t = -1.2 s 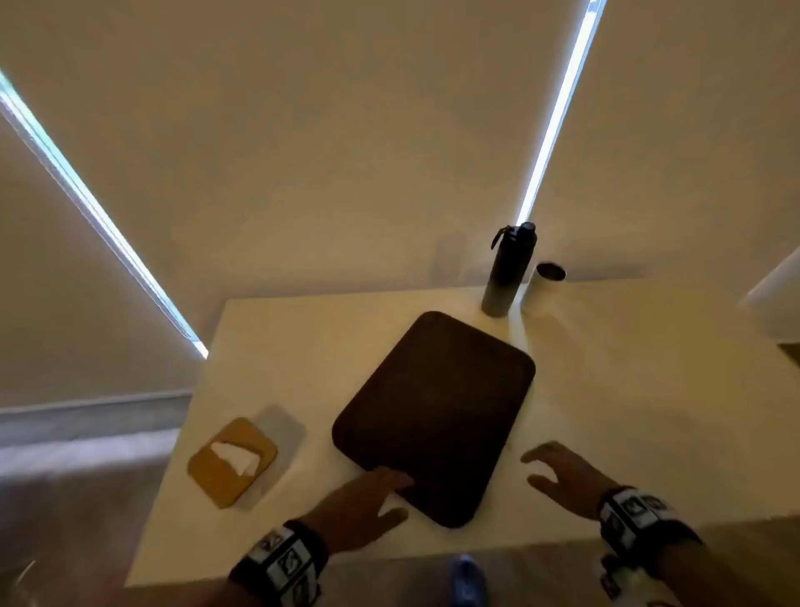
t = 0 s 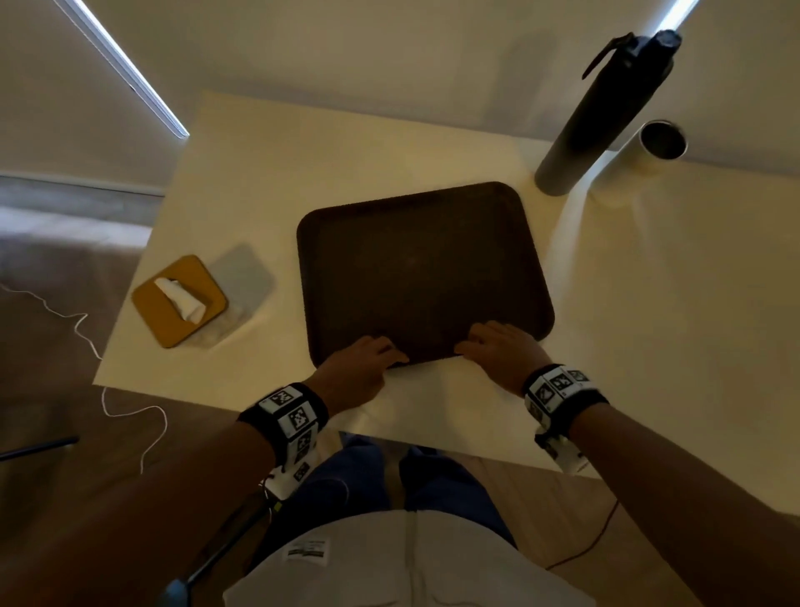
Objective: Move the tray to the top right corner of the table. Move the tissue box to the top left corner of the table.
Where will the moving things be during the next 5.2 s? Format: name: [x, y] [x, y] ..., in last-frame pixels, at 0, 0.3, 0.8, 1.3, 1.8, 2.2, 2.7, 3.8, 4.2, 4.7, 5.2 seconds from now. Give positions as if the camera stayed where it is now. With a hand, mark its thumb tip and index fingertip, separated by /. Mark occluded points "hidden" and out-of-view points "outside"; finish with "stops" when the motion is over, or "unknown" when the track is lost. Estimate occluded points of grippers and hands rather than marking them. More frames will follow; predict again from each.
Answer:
dark brown tray: [422, 275] [403, 267] [406, 267] [402, 218] [404, 199] stops
tissue box with wooden lid: [180, 300] [180, 300] [180, 300] [180, 300] [180, 300] [180, 300] [180, 300] [196, 304] [200, 237] [221, 132] [240, 116]
left hand: [380, 371]/[406, 354] [344, 354]/[340, 308] [333, 352]/[286, 297] [318, 288]/[285, 239] [318, 264]/[289, 213] [320, 263]/[288, 214] [291, 248]/[261, 211] [147, 341]/[172, 259] [149, 267]/[173, 194] [174, 148]/[197, 97] [199, 136]/[216, 86]
right hand: [481, 362]/[461, 349] [439, 350]/[442, 321] [476, 353]/[527, 309] [456, 302]/[509, 269] [458, 283]/[507, 251] [456, 284]/[507, 251] [451, 279]/[501, 239] [188, 338]/[215, 273] [194, 273]/[223, 210] [219, 164]/[246, 112] [235, 145]/[265, 99]

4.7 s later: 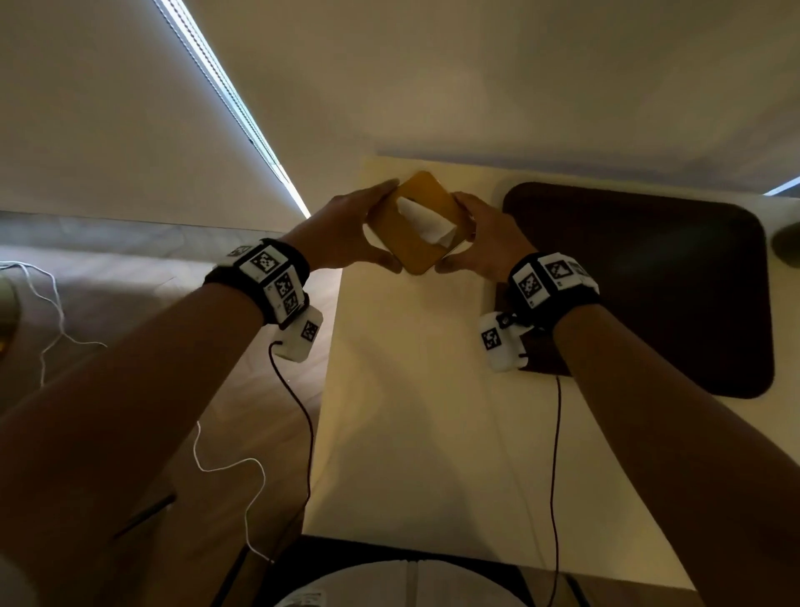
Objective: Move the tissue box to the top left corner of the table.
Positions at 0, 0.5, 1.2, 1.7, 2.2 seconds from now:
tissue box with wooden lid: [420, 223] [429, 198] [432, 192] [428, 185] [422, 186]
left hand: [405, 268]/[396, 184] [408, 237]/[403, 162] [398, 222]/[412, 153] [400, 225]/[387, 161] [395, 226]/[381, 163]
right hand: [433, 270]/[451, 197] [441, 240]/[462, 174] [421, 236]/[476, 189] [437, 227]/[457, 170] [433, 226]/[453, 170]

